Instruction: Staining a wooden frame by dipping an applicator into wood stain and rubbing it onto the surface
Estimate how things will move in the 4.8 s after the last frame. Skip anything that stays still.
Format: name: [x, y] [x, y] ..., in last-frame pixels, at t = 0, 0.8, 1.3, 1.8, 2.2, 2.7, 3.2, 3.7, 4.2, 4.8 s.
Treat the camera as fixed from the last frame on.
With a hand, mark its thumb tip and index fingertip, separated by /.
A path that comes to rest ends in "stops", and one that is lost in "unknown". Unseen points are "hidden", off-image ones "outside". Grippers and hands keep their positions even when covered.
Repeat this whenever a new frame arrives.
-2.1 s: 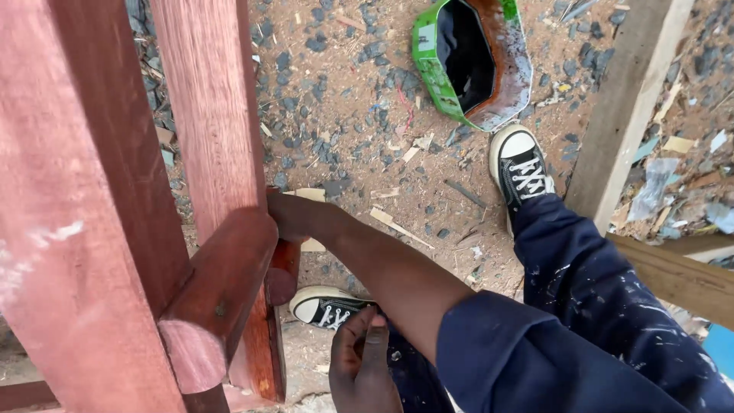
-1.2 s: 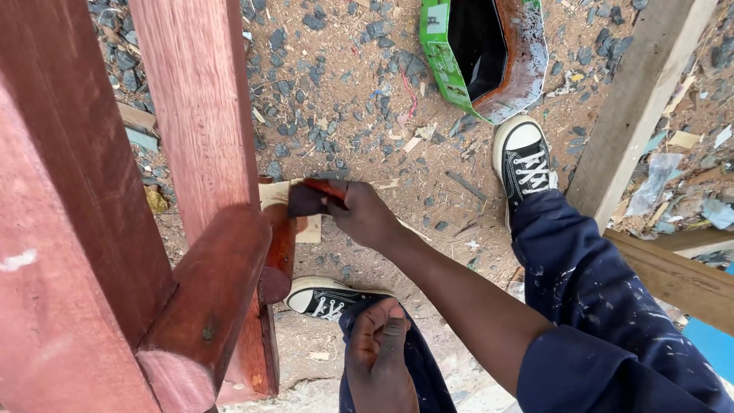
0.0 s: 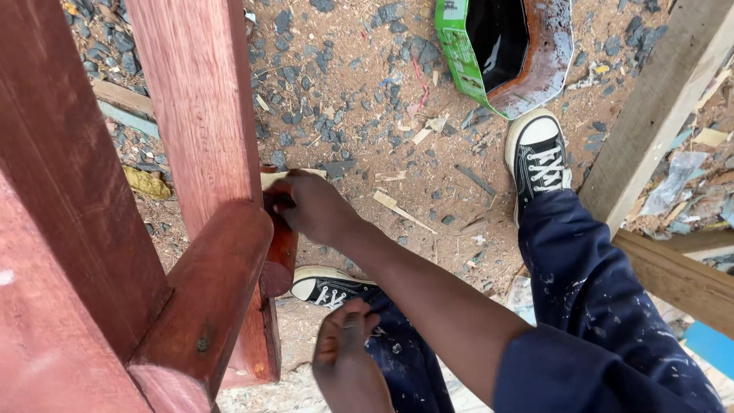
dark stain-soaked sponge: [278, 201] [271, 203] [284, 245] [283, 238] [273, 203] [260, 99] [250, 75] [272, 198] [287, 269] [287, 275]
left hand: [357, 314]/[361, 307] [341, 314]/[351, 311] [330, 330]/[340, 320] [332, 325]/[343, 318] [334, 321]/[343, 313] [340, 319]/[348, 312] [325, 315]/[340, 309] [340, 338]/[351, 331] [331, 360]/[342, 351] [335, 364]/[345, 357]
right hand: [285, 212]/[262, 201] [275, 198]/[269, 208] [289, 257]/[282, 236] [274, 245]/[268, 239] [271, 218]/[282, 206] [258, 122]/[272, 113] [252, 90]/[269, 83] [277, 209]/[272, 206] [301, 271]/[293, 263] [301, 286]/[304, 266]

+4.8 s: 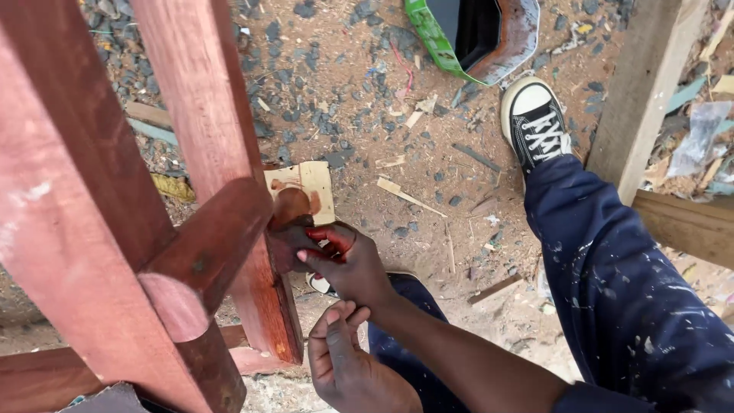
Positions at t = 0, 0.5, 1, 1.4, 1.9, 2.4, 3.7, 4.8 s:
dark stain-soaked sponge: [289, 248] [313, 200] [311, 264] [312, 251] [488, 24] outside outside outside
left hand: [334, 320]/[343, 314] [350, 310]/[358, 302] [368, 303]/[377, 298] [344, 308]/[356, 301] [550, 261]/[548, 244] [576, 213]/[555, 180] [579, 206]/[573, 176] [549, 212]/[548, 184]
right hand: [302, 256]/[305, 239] [316, 204]/[317, 191] [314, 271]/[322, 257] [329, 255]/[322, 245] [481, 52]/[504, 9] [462, 18]/outside outside outside

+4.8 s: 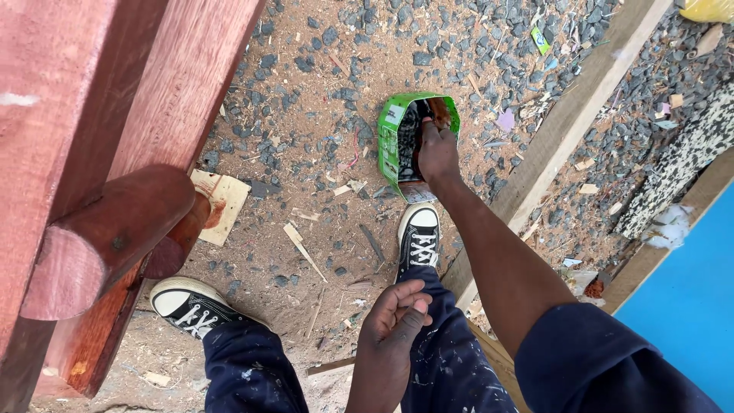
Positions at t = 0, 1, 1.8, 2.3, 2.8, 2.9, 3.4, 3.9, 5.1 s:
dark stain-soaked sponge: [423, 120] [397, 88] hidden hidden hidden hidden outside outside hidden
left hand: [420, 304]/[424, 285] [396, 301]/[396, 267] unknown
right hand: [428, 118]/[429, 140] [384, 127]/[385, 117] unknown

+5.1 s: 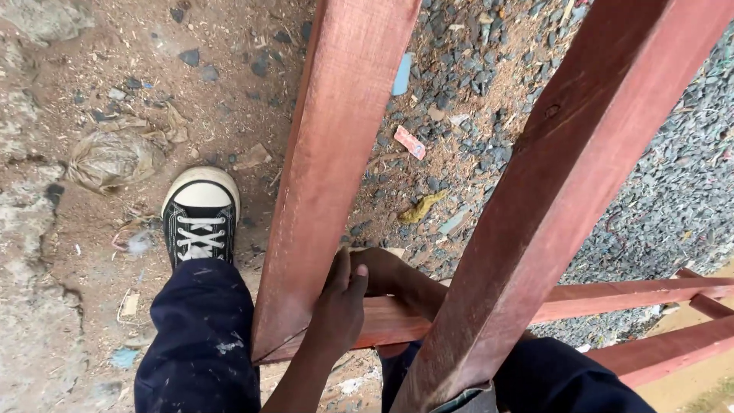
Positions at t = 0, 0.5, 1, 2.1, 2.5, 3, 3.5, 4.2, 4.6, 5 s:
dark stain-soaked sponge: hidden [380, 280] [379, 274] [394, 276] [575, 284] outside outside outside stops
green cut plastic stain container: [473, 348] [473, 348] [473, 348] [473, 348] [473, 348] [473, 348] [473, 348] [473, 348] [450, 359] [436, 384]
left hand: [360, 266]/[345, 246] [361, 262]/[344, 245] [367, 253]/[352, 241] [371, 273]/[372, 256] outside/[489, 369] outside outside outside outside outside
right hand: [370, 265]/[369, 262] [377, 285]/[374, 280] [379, 270]/[373, 261] [408, 256]/[405, 249] [583, 298]/[581, 288] outside outside [469, 412]/[465, 392] [421, 384]/[420, 376] [416, 399]/[412, 399]

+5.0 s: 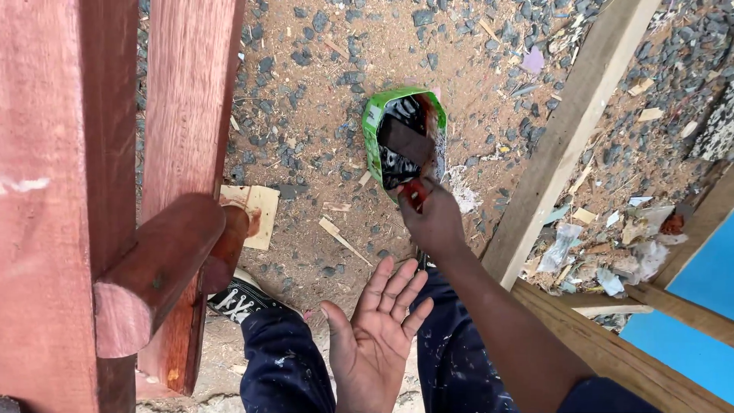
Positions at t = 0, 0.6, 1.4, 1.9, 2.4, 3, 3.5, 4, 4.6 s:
dark stain-soaked sponge: [407, 140] [394, 143] [403, 176] [411, 167] [407, 167] [398, 156] [392, 159] [402, 152] [415, 175]
left hand: [324, 307]/[392, 259] [328, 308]/[392, 268] [337, 308]/[399, 274] [351, 308]/[410, 277] [360, 305]/[415, 278] [361, 306]/[414, 279] [360, 307]/[417, 281] [364, 301]/[418, 276] [366, 303]/[420, 277]
right hand: [400, 194]/[404, 195] [396, 167]/[391, 143] [397, 152]/[398, 154] [420, 132]/[416, 148] [419, 146]/[411, 133] [380, 163]/[405, 137] [389, 178]/[402, 148] [414, 167]/[405, 144] [422, 142]/[404, 138]

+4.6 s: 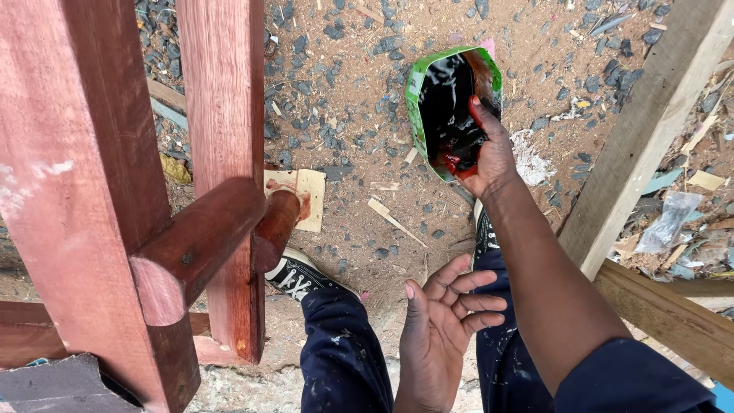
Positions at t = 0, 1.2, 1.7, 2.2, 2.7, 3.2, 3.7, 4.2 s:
dark stain-soaked sponge: [464, 143] [463, 123] [461, 127] [460, 129] [471, 121] [471, 134] [453, 130] [457, 148]
left hand: [406, 287]/[470, 259] [405, 287]/[467, 258] [404, 284]/[466, 255] [402, 283]/[464, 255] [404, 287]/[466, 258] [406, 289]/[466, 259] [400, 287]/[459, 258] [358, 338]/[371, 317]
right hand: [471, 104]/[451, 103] [469, 93]/[454, 98] [457, 123]/[450, 104] [460, 121]/[448, 114] [467, 104]/[461, 101] [479, 120]/[480, 130] [440, 149]/[461, 108] [458, 140]/[464, 114]

